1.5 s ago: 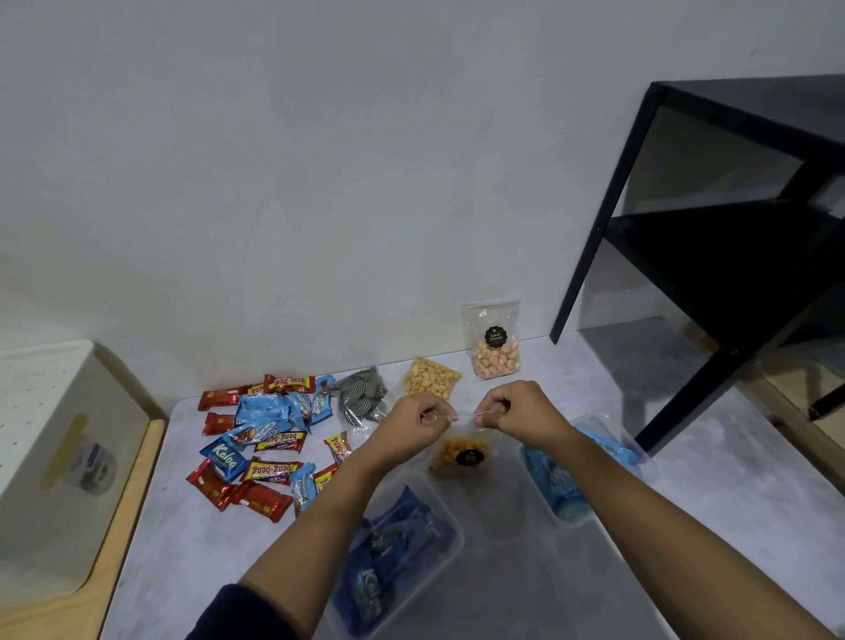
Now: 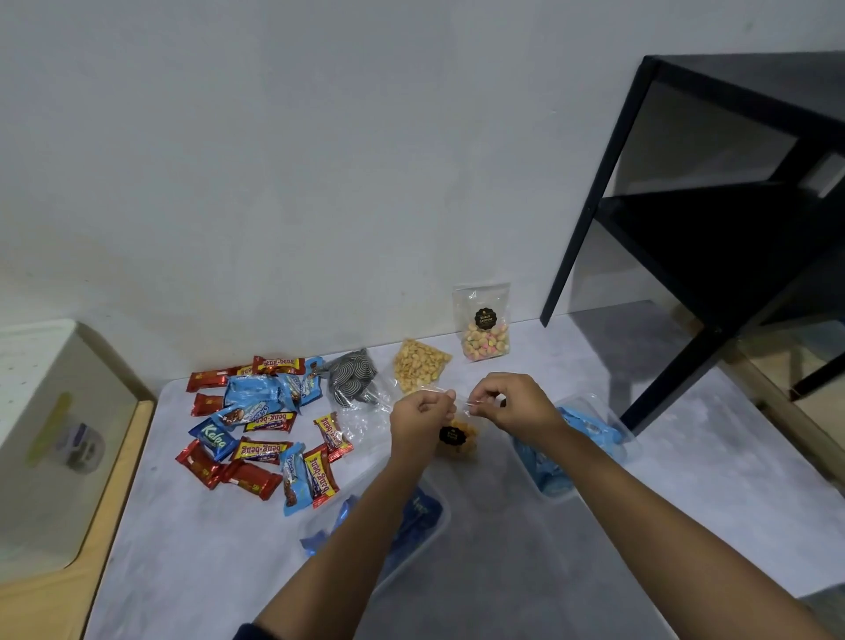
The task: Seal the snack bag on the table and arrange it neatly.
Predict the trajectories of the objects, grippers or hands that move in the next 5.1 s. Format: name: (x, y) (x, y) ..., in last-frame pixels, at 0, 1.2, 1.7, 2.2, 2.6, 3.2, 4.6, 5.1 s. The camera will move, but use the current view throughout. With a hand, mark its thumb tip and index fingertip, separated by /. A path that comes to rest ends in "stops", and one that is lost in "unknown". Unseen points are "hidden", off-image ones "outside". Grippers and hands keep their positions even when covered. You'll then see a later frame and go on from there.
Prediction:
clear bag of orange snacks: (456, 431) (454, 423) (482, 360) (491, 345) stops
clear bag of pale yellow snacks: (419, 368) (419, 368) (419, 368) (419, 368) (419, 368) (412, 374) (466, 387) (475, 394)
left hand: (451, 393)/(451, 407) (452, 390)/(439, 372) (466, 360)/(455, 312) (466, 348)/(457, 313) (409, 386)/(402, 354) (359, 418)/(380, 395) (434, 360)/(433, 357) (435, 368)/(448, 370)
right hand: (468, 409)/(468, 407) (471, 390)/(464, 378) (503, 321)/(500, 308) (505, 303)/(507, 288) (453, 363)/(451, 349) (414, 408)/(410, 407) (493, 348)/(488, 352) (497, 363)/(496, 364)

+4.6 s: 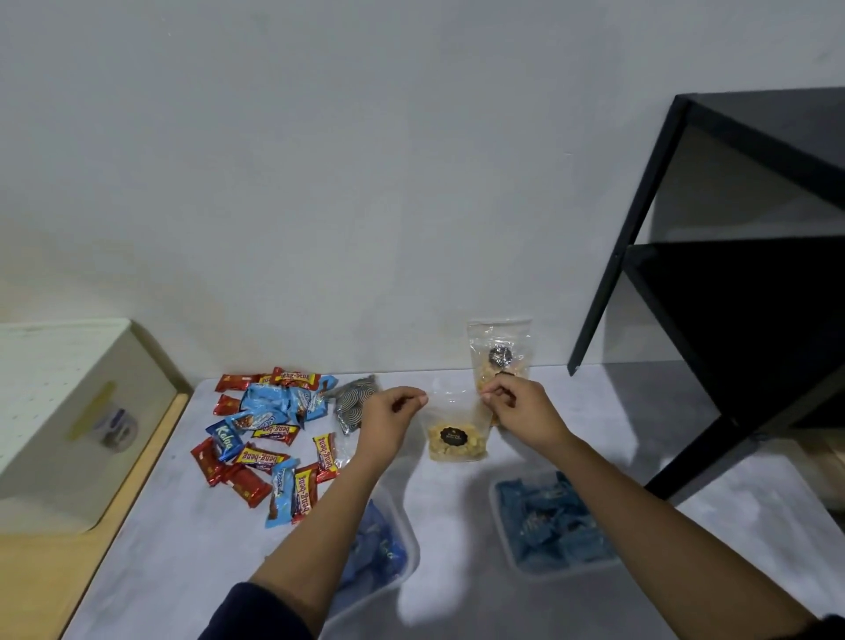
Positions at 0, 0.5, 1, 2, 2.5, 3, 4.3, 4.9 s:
left hand: (423, 399)/(424, 396) (424, 408)/(435, 413) (428, 400)/(439, 403) (431, 400)/(441, 402) (433, 400)/(440, 400) (437, 400)/(440, 404) stops
right hand: (486, 397)/(480, 400) (487, 413)/(484, 415) (479, 400)/(475, 404) (457, 401)/(456, 403) (456, 402)/(452, 403) (450, 400)/(450, 403) (498, 396)/(485, 399) (488, 398)/(476, 403)

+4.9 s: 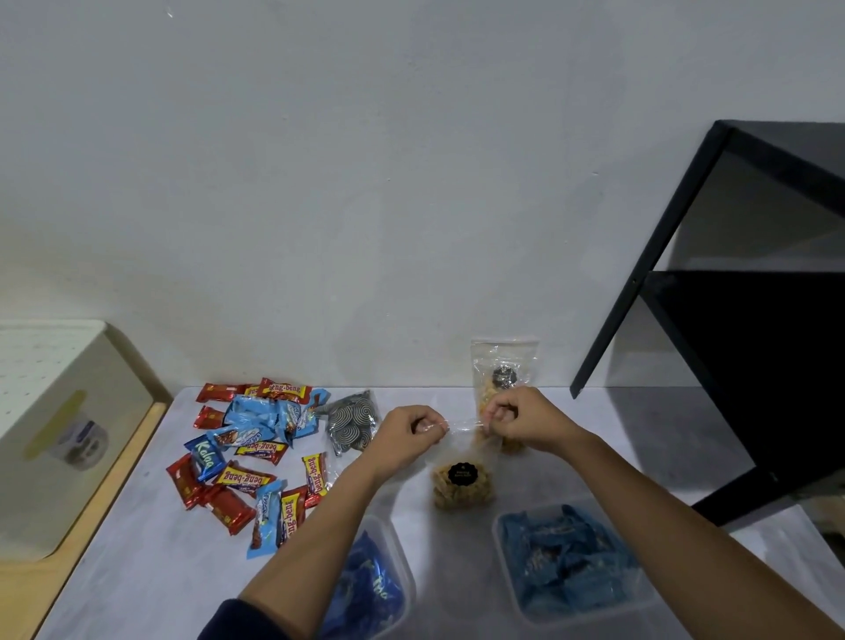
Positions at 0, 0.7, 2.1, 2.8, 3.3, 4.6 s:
clear bag of pale yellow snacks: (463, 471) (469, 470) (458, 458) (458, 459) (444, 449) (419, 374)
left hand: (445, 428)/(447, 431) (455, 428)/(454, 424) (449, 431)/(459, 433) (446, 435)/(456, 442) (434, 418)/(445, 423) (398, 397)/(392, 364)
right hand: (494, 425)/(483, 430) (501, 423)/(493, 429) (459, 429)/(464, 430) (474, 427)/(474, 437) (473, 433)/(461, 417) (457, 359)/(455, 343)

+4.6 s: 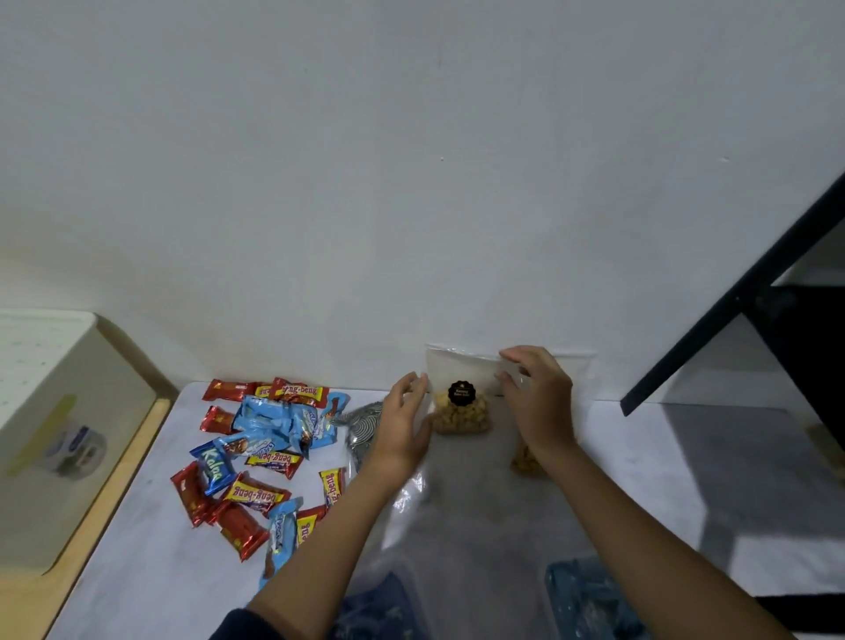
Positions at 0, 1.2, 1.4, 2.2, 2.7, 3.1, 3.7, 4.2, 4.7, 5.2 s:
clear bag of dark striped snacks: (367, 434) (380, 425) (387, 445) (435, 492) (430, 478) (430, 481) (427, 484) (427, 489) (430, 487) (428, 474)
left hand: (431, 411)/(425, 372) (345, 465)/(358, 445) (343, 431)/(356, 415) (396, 433)/(401, 435) (396, 420)/(399, 425) (398, 426)/(401, 432) (400, 433)/(402, 439) (402, 438)/(402, 448) (399, 439)/(404, 441) (399, 433)/(403, 436)
right hand: (503, 373)/(502, 355) (420, 453)/(415, 454) (420, 428)/(415, 433) (469, 449)/(467, 458) (446, 445)/(444, 453) (439, 443)/(430, 452) (415, 443)/(419, 451) (412, 443)/(415, 452) (430, 453)/(426, 448) (453, 455)/(447, 455)

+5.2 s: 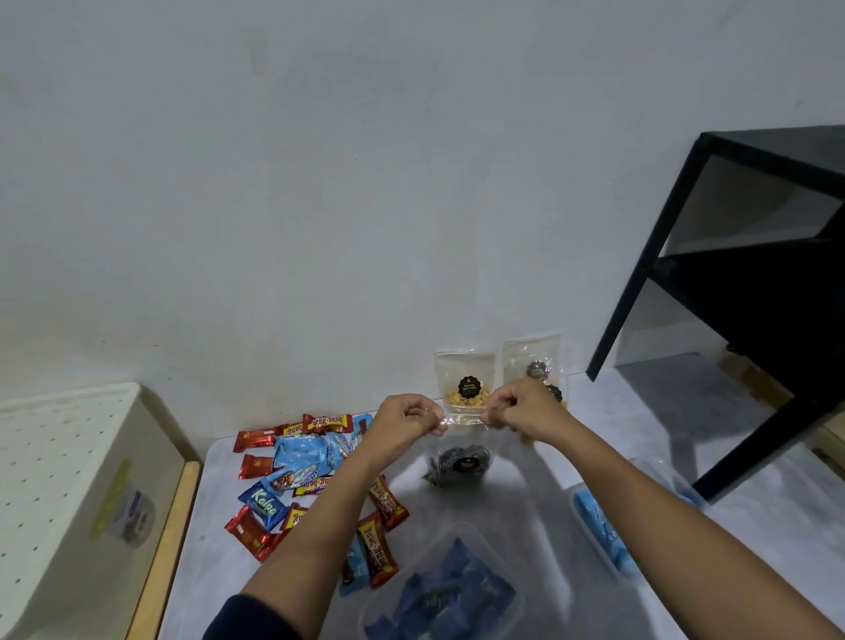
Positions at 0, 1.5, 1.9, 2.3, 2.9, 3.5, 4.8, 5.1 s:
clear bag of dark striped snacks: (459, 457) (469, 463) (468, 463) (469, 464) (470, 465) (468, 461) (482, 412) (482, 410)
left hand: (439, 415)/(443, 417) (455, 414)/(456, 432) (456, 428)/(460, 429) (456, 429)/(465, 432) (456, 434)/(462, 435) (458, 431)/(461, 431) (485, 433)/(448, 384) (485, 426)/(444, 376)
right hand: (485, 420)/(483, 418) (486, 427)/(479, 421) (477, 438)/(476, 426) (471, 432)/(475, 439) (476, 431)/(476, 443) (478, 421)/(478, 435) (499, 361)/(489, 347) (498, 356)/(495, 339)

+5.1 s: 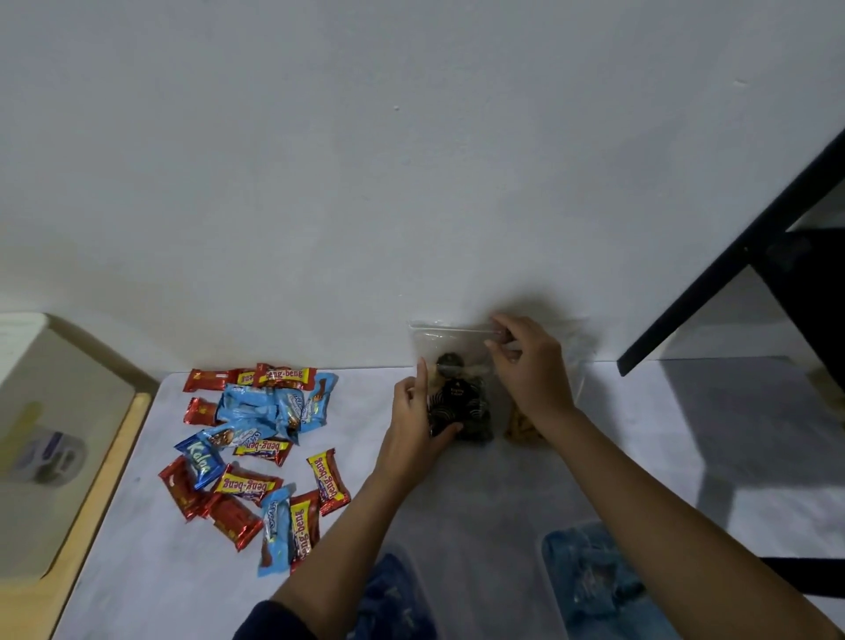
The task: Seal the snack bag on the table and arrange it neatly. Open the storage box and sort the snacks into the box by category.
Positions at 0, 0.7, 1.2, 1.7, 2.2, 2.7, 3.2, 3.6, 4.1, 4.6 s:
clear bag of dark striped snacks: (459, 400) (439, 411) (439, 411) (439, 411) (439, 411) (439, 411) hidden hidden hidden hidden
white perforated box lid: (13, 339) (13, 339) (13, 339) (13, 339) (60, 380) outside outside outside outside outside
left hand: (459, 419)/(417, 353) (252, 508)/(222, 428) outside outside outside outside outside outside outside outside
right hand: (490, 340)/(492, 315) (404, 490)/(401, 430) outside outside outside outside outside outside outside outside

